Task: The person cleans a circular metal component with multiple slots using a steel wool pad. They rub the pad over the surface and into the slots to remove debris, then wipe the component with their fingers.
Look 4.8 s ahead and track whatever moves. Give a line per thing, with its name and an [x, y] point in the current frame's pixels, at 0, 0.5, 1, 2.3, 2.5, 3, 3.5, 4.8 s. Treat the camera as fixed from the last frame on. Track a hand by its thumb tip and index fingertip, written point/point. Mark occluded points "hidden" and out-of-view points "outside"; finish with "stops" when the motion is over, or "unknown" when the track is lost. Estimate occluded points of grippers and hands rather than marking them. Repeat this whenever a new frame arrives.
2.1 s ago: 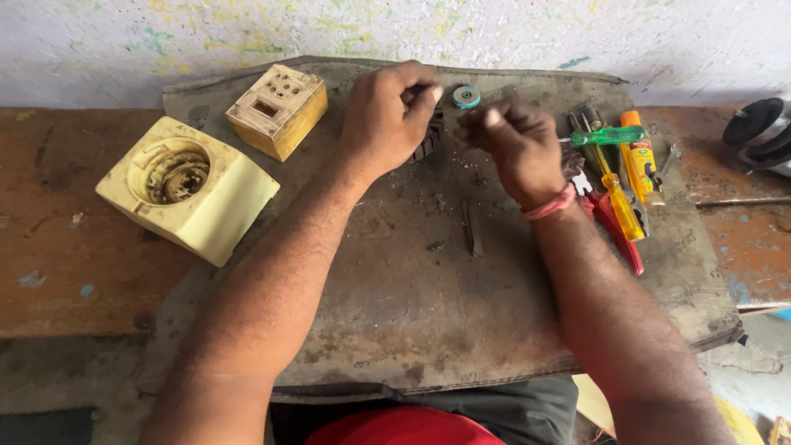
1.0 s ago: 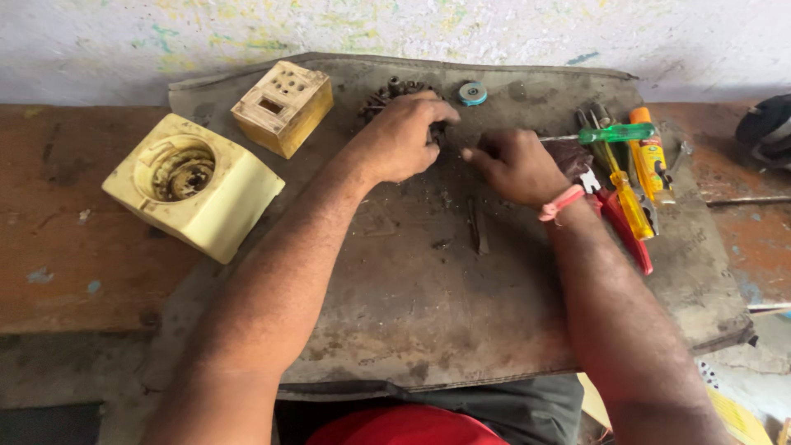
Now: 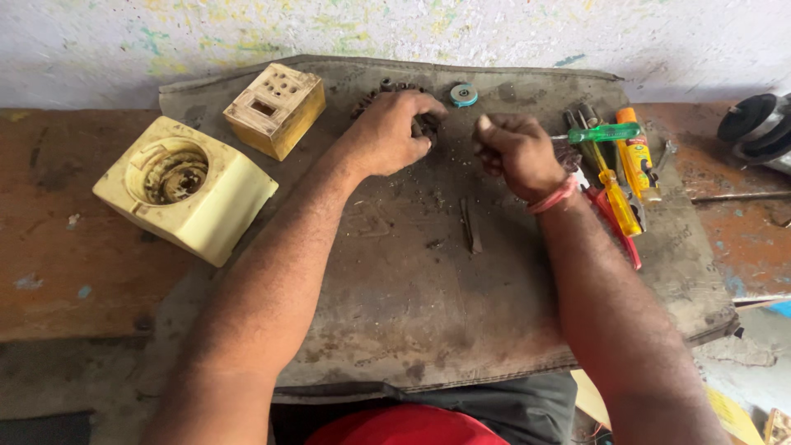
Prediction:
left hand: [431, 143]/[444, 111] [446, 137]/[444, 126] [439, 181]/[431, 178] [435, 154]/[443, 129] [437, 169]/[446, 147] [510, 159]/[474, 72] [464, 139]/[464, 86] [456, 115]/[460, 93]
right hand: [482, 120]/[483, 145] [477, 131]/[486, 150] [468, 139]/[478, 151] [493, 143]/[495, 144] [498, 133]/[499, 139] [583, 105]/[525, 90] [563, 154]/[496, 124] [499, 182]/[457, 115]

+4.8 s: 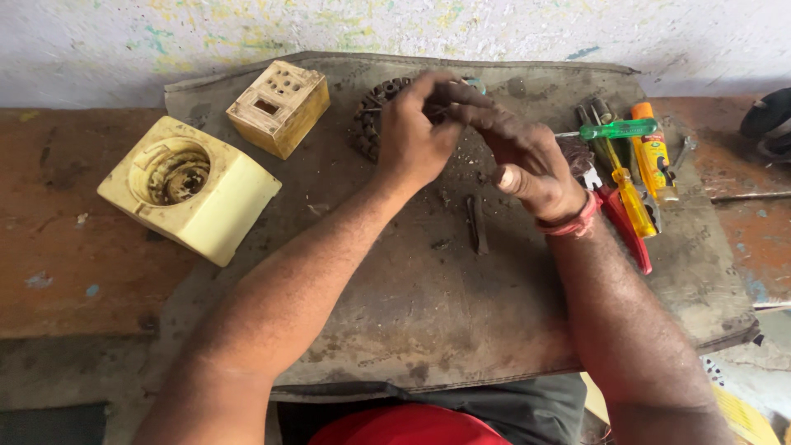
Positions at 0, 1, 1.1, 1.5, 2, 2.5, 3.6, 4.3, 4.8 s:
dark reddish-brown wire wool ball: [576, 157] [548, 153] [543, 154] [524, 126] [467, 106] [456, 81] [476, 119] [477, 132] [466, 109]
left hand: [459, 113]/[463, 90] [489, 164]/[494, 152] [491, 169]/[497, 155] [517, 210]/[505, 89] [481, 133]/[480, 105] [480, 105]/[461, 75] [463, 127]/[472, 92] [502, 148]/[496, 98] [493, 145]/[482, 114]
right hand: [501, 185]/[458, 114] [533, 185]/[552, 131] [539, 180]/[548, 138] [520, 122]/[517, 108] [637, 61]/[587, 77] [468, 161]/[464, 156] [510, 104]/[479, 103] [552, 109]/[458, 102] [458, 199]/[494, 71]

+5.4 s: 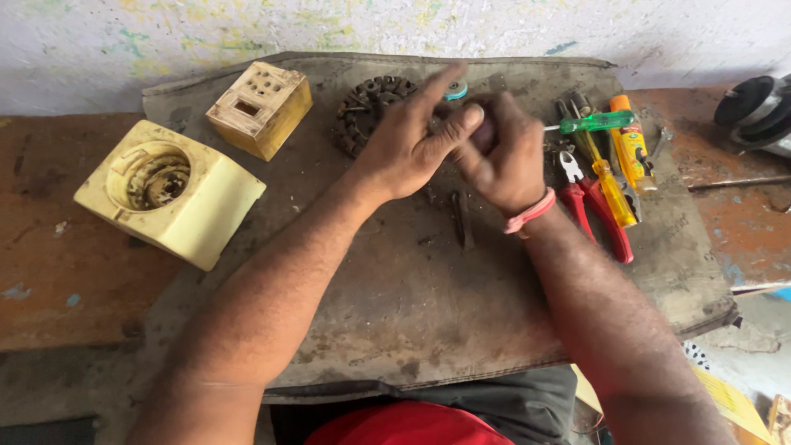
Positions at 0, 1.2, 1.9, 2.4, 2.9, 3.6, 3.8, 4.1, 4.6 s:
dark reddish-brown wire wool ball: [480, 129] [419, 96] [457, 125] [477, 156] [458, 127] [428, 131] [449, 139] [474, 127] [466, 118]
left hand: [464, 123]/[457, 70] [465, 101]/[443, 72] [425, 90]/[470, 74] [518, 195]/[513, 101] [455, 93]/[458, 96] [401, 68]/[465, 77] [419, 94]/[451, 71] [482, 146]/[479, 79] [492, 140]/[470, 85]
right hand: [445, 135]/[475, 101] [516, 122]/[480, 92] [440, 137]/[463, 89] [471, 135]/[473, 106] [487, 112]/[449, 119] [421, 143]/[434, 89] [441, 132]/[445, 114] [494, 95]/[478, 101] [529, 86]/[446, 93]

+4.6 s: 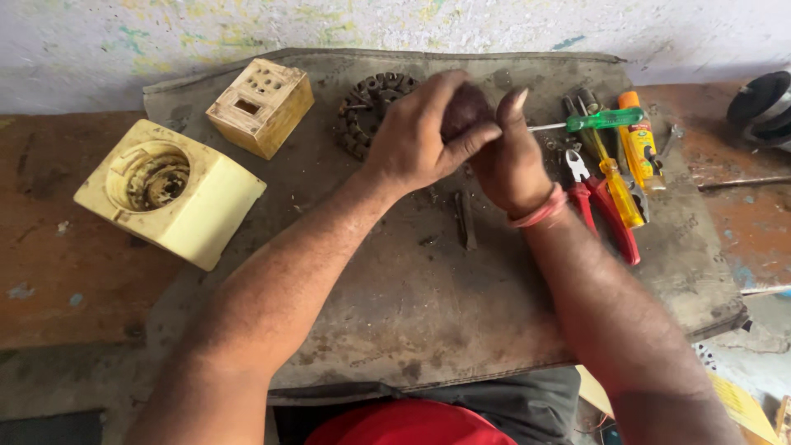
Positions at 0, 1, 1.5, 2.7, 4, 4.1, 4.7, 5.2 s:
dark reddish-brown wire wool ball: [465, 115] [433, 129] [500, 118] [535, 151] stops
round slotted metal stator: [371, 112] [371, 112] [371, 112] [395, 117] stops
left hand: [492, 137]/[469, 80] [410, 64]/[452, 60] [407, 85]/[366, 9] [404, 76]/[373, 89] [398, 75]/[372, 97] [401, 76]/[372, 99] [404, 73]/[371, 87] [403, 79]/[373, 99]
right hand: [531, 81]/[445, 89] [421, 130]/[433, 107] [469, 111]/[482, 115] [420, 156]/[429, 150] [435, 120]/[444, 112] [428, 149]/[434, 152] [438, 133]/[438, 124] [422, 166]/[434, 177]

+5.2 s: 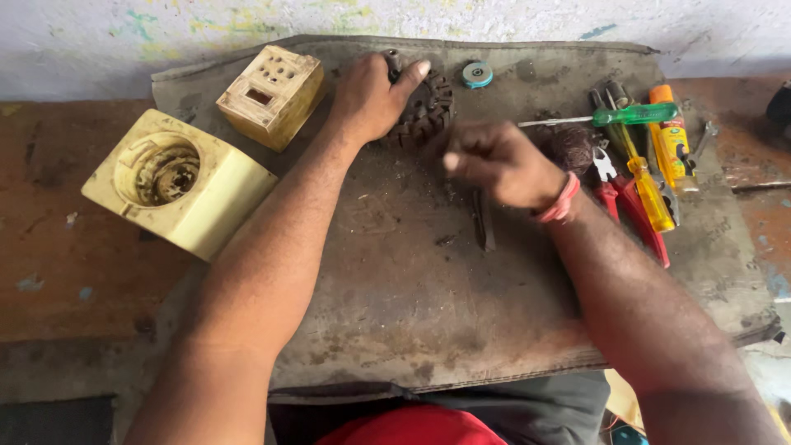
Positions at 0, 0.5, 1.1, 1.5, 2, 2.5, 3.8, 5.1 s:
round slotted metal stator: [415, 109] [414, 109] [414, 110] [417, 110] [414, 110] [412, 109] [432, 118] [429, 115]
left hand: [425, 70]/[392, 91] [425, 68]/[389, 78] [424, 71]/[391, 84] [428, 68]/[396, 76] [423, 71]/[393, 86] [430, 69]/[390, 29] [460, 81]/[460, 73] [456, 69]/[453, 62]
right hand: [445, 164]/[456, 175] [466, 124]/[467, 120] [448, 123]/[459, 127] [459, 141]/[473, 138] [449, 165]/[450, 158] [487, 119]/[506, 133] [615, 80]/[602, 66] [473, 145]/[477, 133]

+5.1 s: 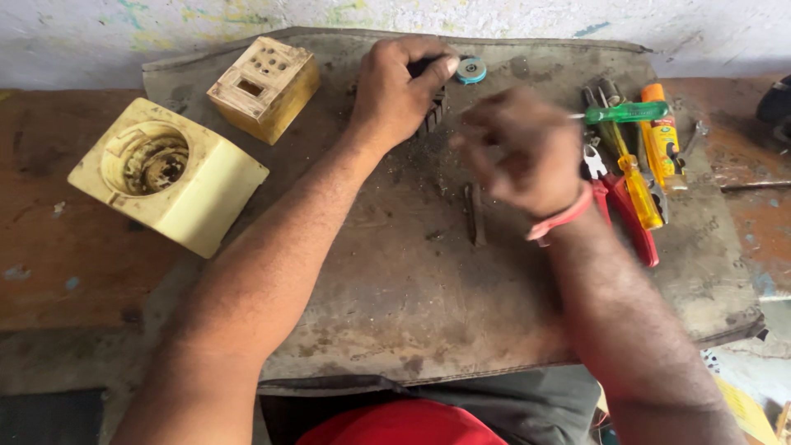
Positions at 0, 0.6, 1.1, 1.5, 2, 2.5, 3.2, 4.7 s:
round slotted metal stator: [426, 109] [424, 106] [414, 103] stops
left hand: [454, 63]/[451, 56] [438, 41]/outside [413, 60]/[387, 37] [414, 58]/[386, 37] [407, 67]/[393, 64] [410, 66]/[395, 66] [419, 72]/[410, 52] [412, 76]/[408, 60]
right hand: [469, 139]/[473, 126] [460, 115]/[464, 110] [513, 87]/[497, 89] [473, 130]/[488, 104] [470, 120]/[462, 134] [462, 118]/[472, 120] [459, 89]/[469, 99] [448, 119]/[455, 113]

